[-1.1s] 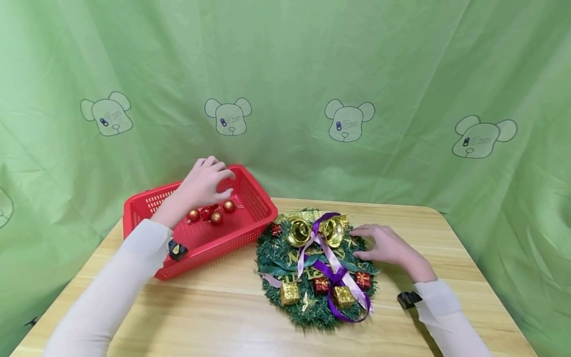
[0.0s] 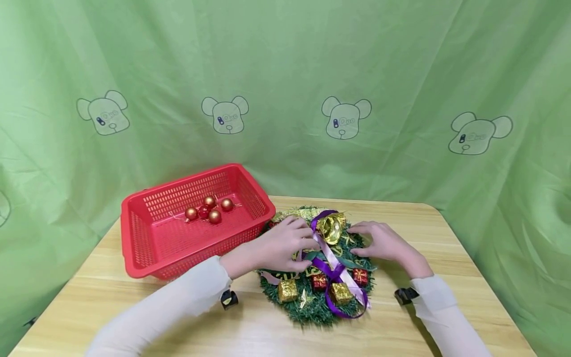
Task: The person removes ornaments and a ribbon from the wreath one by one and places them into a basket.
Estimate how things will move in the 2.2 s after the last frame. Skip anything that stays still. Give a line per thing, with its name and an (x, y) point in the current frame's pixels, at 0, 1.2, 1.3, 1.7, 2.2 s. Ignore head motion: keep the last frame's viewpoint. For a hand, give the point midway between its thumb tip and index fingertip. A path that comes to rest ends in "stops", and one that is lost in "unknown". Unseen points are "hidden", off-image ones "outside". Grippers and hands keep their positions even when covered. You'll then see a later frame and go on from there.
purple satin ribbon: (333, 274) (334, 279) (333, 279) (335, 280) (335, 252)
left hand: (327, 254) (350, 277) (349, 277) (350, 267) (332, 224)

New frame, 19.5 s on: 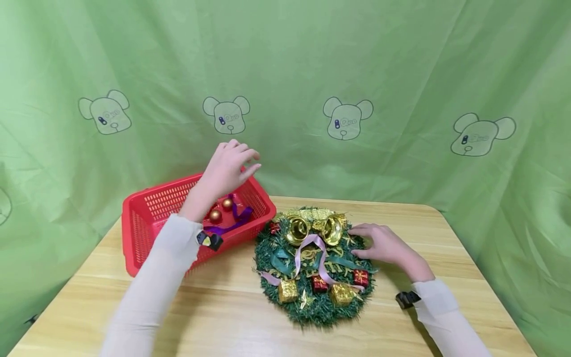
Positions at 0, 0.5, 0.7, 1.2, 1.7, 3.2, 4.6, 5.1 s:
pink satin ribbon: (313, 238) (313, 238) (313, 238) (313, 238) (314, 239) (308, 211) (272, 185) (261, 179)
left hand: (274, 165) (312, 202) (320, 213) (323, 231) (322, 241) (313, 210) (279, 182) (269, 176)

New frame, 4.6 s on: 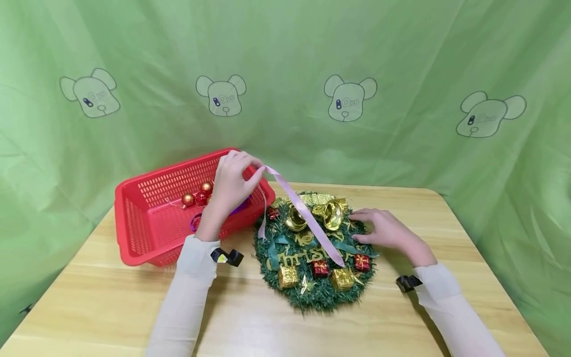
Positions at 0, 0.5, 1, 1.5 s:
pink satin ribbon: (270, 172) (260, 166) (244, 157) (221, 151)
left hand: (278, 168) (267, 162) (250, 150) (228, 145)

